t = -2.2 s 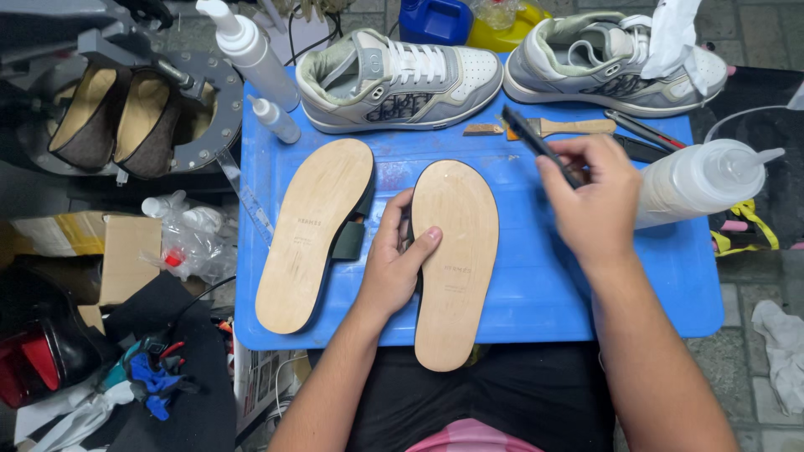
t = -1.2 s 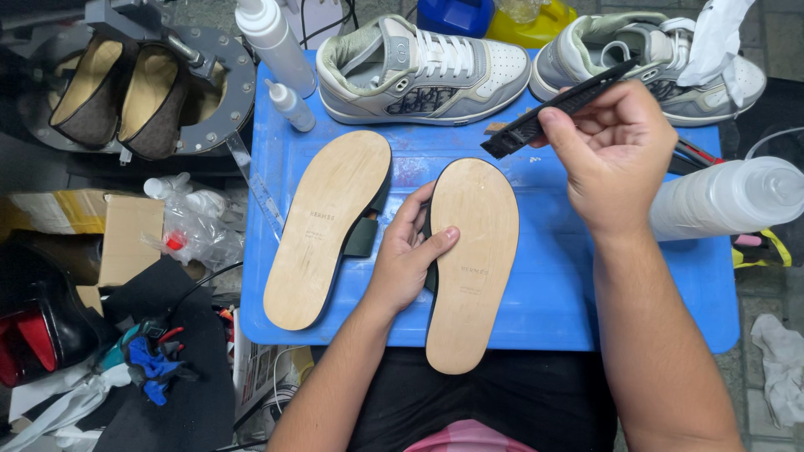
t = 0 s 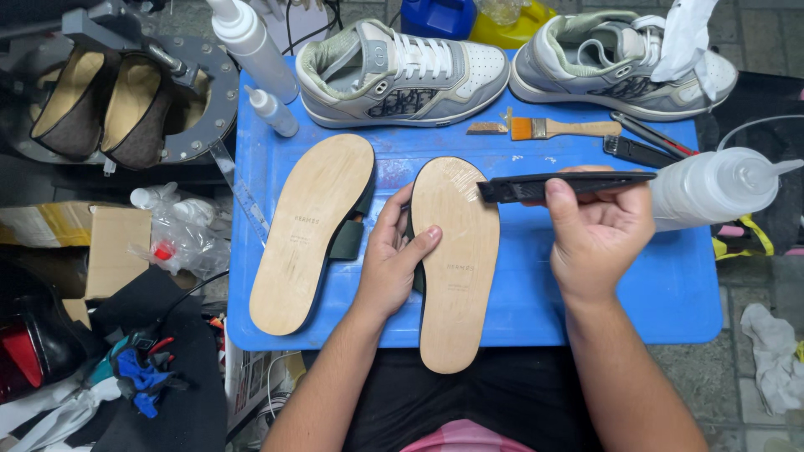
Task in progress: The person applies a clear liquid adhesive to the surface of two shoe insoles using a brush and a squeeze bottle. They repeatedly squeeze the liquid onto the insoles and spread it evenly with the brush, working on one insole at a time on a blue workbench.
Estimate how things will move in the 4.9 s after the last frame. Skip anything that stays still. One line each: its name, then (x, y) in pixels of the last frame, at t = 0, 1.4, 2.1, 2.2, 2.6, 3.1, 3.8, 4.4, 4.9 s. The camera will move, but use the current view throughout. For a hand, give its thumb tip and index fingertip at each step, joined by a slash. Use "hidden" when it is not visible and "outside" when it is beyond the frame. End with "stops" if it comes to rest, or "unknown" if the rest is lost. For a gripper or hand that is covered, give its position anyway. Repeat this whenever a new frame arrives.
green slide sandal with tan sole: (456, 262) (458, 253) (463, 245) (462, 239) (461, 230) (458, 227) (452, 218) (449, 215) (456, 220)
black flat brush: (565, 185) (574, 232) (577, 247) (607, 249) (615, 263) (619, 274) (611, 274) (594, 278) (558, 281)
left hand: (438, 230)/(425, 183) (423, 230)/(400, 191) (427, 229)/(395, 189) (422, 227)/(390, 188) (420, 225)/(384, 185) (412, 223)/(372, 182) (403, 220)/(360, 184) (400, 220)/(354, 185) (414, 231)/(365, 201)
right hand: (555, 184)/(585, 161) (562, 232)/(581, 240) (567, 249)/(592, 255) (590, 251)/(618, 258) (596, 264)/(626, 271) (607, 273)/(637, 280) (598, 274)/(624, 281) (594, 279)/(619, 284) (546, 286)/(569, 284)

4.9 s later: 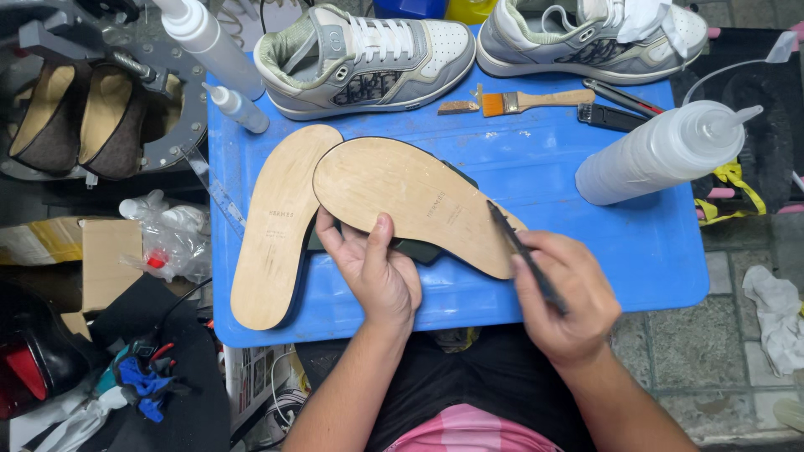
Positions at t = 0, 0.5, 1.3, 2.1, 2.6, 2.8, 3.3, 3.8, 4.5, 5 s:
green slide sandal with tan sole: (426, 205) (431, 207) (436, 211) (435, 206) (432, 205) (435, 205) (440, 210) (465, 231) (468, 268) (461, 293)
black flat brush: (528, 257) (496, 252) (475, 209) (442, 189) (540, 279) (530, 284) (632, 321) (564, 289) (575, 243) (547, 233)
left hand: (383, 219)/(333, 194) (395, 220)/(344, 195) (399, 217)/(356, 184) (406, 221)/(363, 179) (407, 223)/(356, 182) (409, 225)/(355, 183) (403, 233)/(348, 192) (421, 286)/(343, 234) (350, 238)/(417, 222) (414, 242)/(465, 250)
right hand: (518, 264)/(537, 259) (480, 259)/(493, 251) (465, 220)/(478, 212) (443, 205)/(452, 191) (531, 278)/(542, 270) (526, 280)/(541, 274) (630, 317)/(652, 294) (610, 254)/(567, 239) (579, 196)/(545, 208) (541, 188)/(513, 201)

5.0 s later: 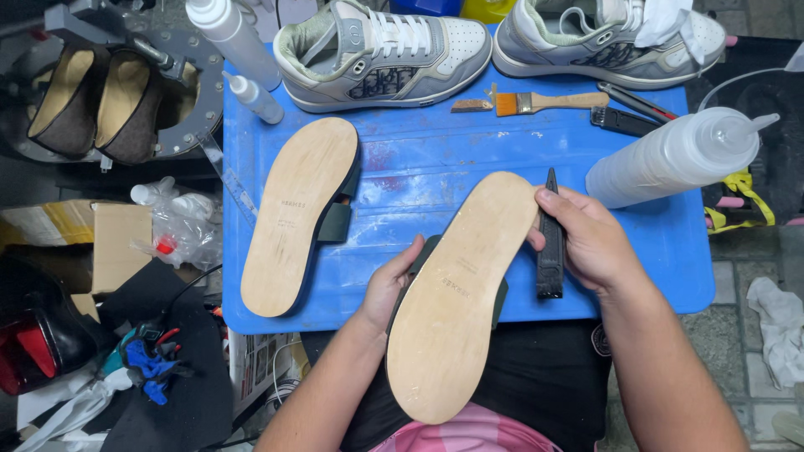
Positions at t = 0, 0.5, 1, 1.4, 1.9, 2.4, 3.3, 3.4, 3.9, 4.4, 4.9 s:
green slide sandal with tan sole: (462, 291) (432, 258) (439, 264) (439, 265) (440, 269) (439, 269) (440, 266) (440, 266) (439, 265) (440, 266) (451, 268)
black flat brush: (550, 236) (628, 276) (596, 232) (634, 185) (650, 158) (647, 155) (680, 150) (687, 154) (629, 191) (583, 220) (602, 229)
large translucent squeeze bottle: (673, 158) (673, 158) (657, 155) (653, 122) (579, 118) (569, 120) (610, 103) (617, 106) (610, 150) (604, 153) (656, 156)
left hand: (418, 239)/(469, 249) (389, 207)/(445, 204) (399, 215)/(450, 219) (401, 217)/(455, 221) (404, 218)/(456, 221) (403, 218)/(457, 222) (403, 217)/(455, 220) (403, 216)/(455, 219) (401, 215)/(457, 219) (402, 217)/(458, 221) (435, 211)/(430, 232)
right hand: (546, 191)/(518, 203) (742, 231)/(634, 212) (698, 164)/(629, 144) (669, 154)/(682, 99) (563, 149)/(628, 70) (551, 150)/(620, 75) (590, 142)/(664, 82) (595, 147)/(683, 80) (585, 185)/(675, 117) (669, 146)/(607, 141) (672, 161)/(606, 156)

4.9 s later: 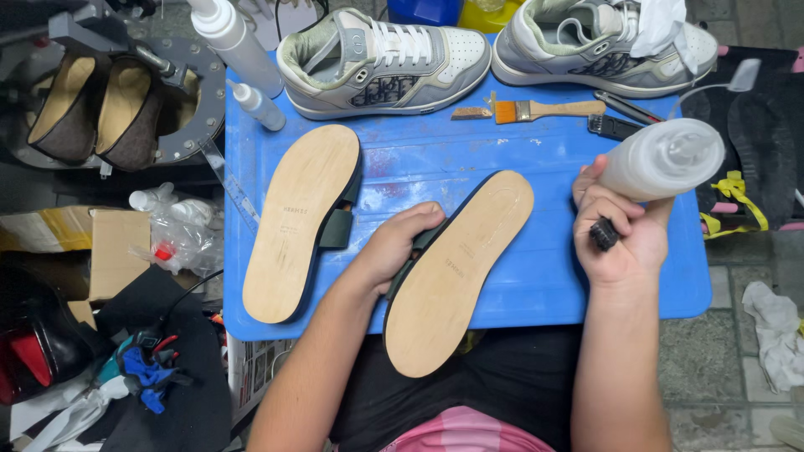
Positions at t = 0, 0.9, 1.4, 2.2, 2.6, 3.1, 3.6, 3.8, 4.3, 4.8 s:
green slide sandal with tan sole: (455, 271) (456, 264) (462, 252) (461, 253) (462, 253) (461, 252) (457, 251) (455, 251) (452, 252) (447, 252)
black flat brush: (604, 234) (584, 246) (587, 159) (525, 157) (573, 142) (608, 178) (615, 169) (596, 188) (617, 172) (599, 217)
large translucent squeeze bottle: (658, 162) (680, 151) stops
left hand: (439, 215)/(435, 235) (481, 289)/(437, 212) (455, 288)/(457, 204) (457, 289)/(460, 207) (458, 292)/(460, 208) (458, 292)/(460, 209) (456, 292)/(447, 210) (456, 289)/(445, 209) (453, 291)/(440, 212) (452, 286)/(423, 212)
right hand: (673, 167)/(609, 162) (636, 207)/(590, 196) (569, 176)/(583, 144) (526, 172)/(536, 137) (553, 160)/(583, 133) (578, 191)/(623, 165) (587, 176)/(636, 164) (580, 194)/(623, 174) (593, 178)/(650, 165) (576, 209)/(625, 219)

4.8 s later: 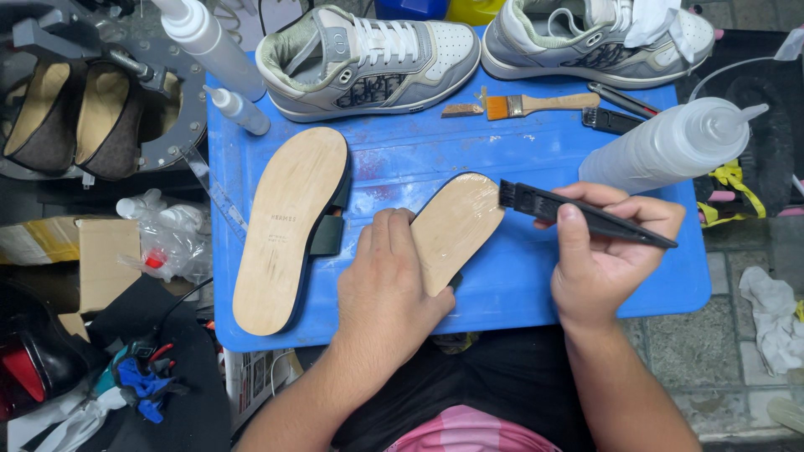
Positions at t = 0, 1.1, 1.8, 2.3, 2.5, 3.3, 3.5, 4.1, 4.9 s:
green slide sandal with tan sole: (433, 257) (424, 271) (426, 273) (424, 277) (425, 277) (416, 285) (426, 282) (425, 243) (426, 240)
black flat brush: (587, 216) (538, 231) (515, 263) (480, 275) (527, 255) (444, 277) (443, 274) (685, 256) (594, 234)
left hand: (440, 291)/(407, 218) (448, 290)/(392, 233) (451, 290)/(394, 244) (452, 280)/(394, 244) (453, 289)/(392, 243) (375, 254)/(385, 223) (384, 251)/(401, 226) (383, 243)/(395, 215) (389, 222)/(398, 196)
right hand: (562, 208)/(613, 217) (523, 224)/(557, 225) (498, 249)/(527, 251) (473, 267)/(499, 268) (504, 245)/(540, 245) (432, 270)/(430, 250) (438, 278)/(425, 254) (718, 239)/(701, 247) (715, 186)/(587, 164)

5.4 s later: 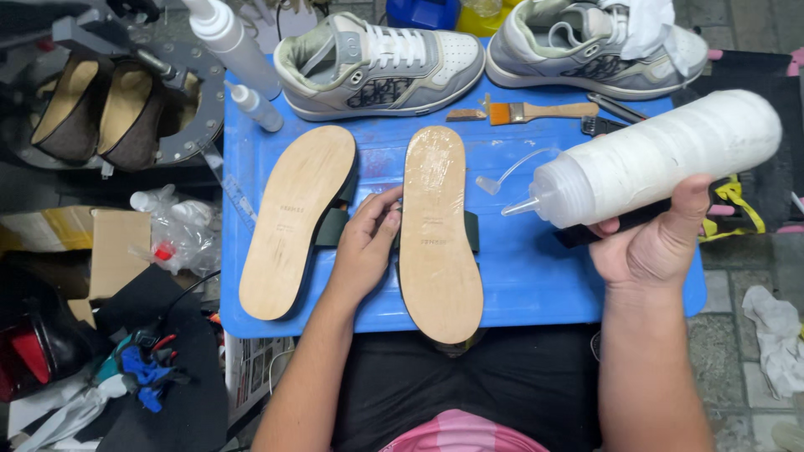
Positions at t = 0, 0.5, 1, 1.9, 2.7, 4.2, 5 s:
black flat brush: (616, 225) (607, 201) (595, 208) (616, 248) (658, 304) (556, 262) (558, 234)
large translucent squeeze bottle: (653, 158) (555, 163) (544, 169) (554, 206) (574, 260) (542, 219) (597, 143)
right hand: (692, 181)/(638, 150) (529, 199)/(562, 141) (511, 207)/(550, 144) (520, 243)/(555, 179) (552, 295)/(584, 227) (581, 217)/(547, 202) (626, 169)/(534, 166)

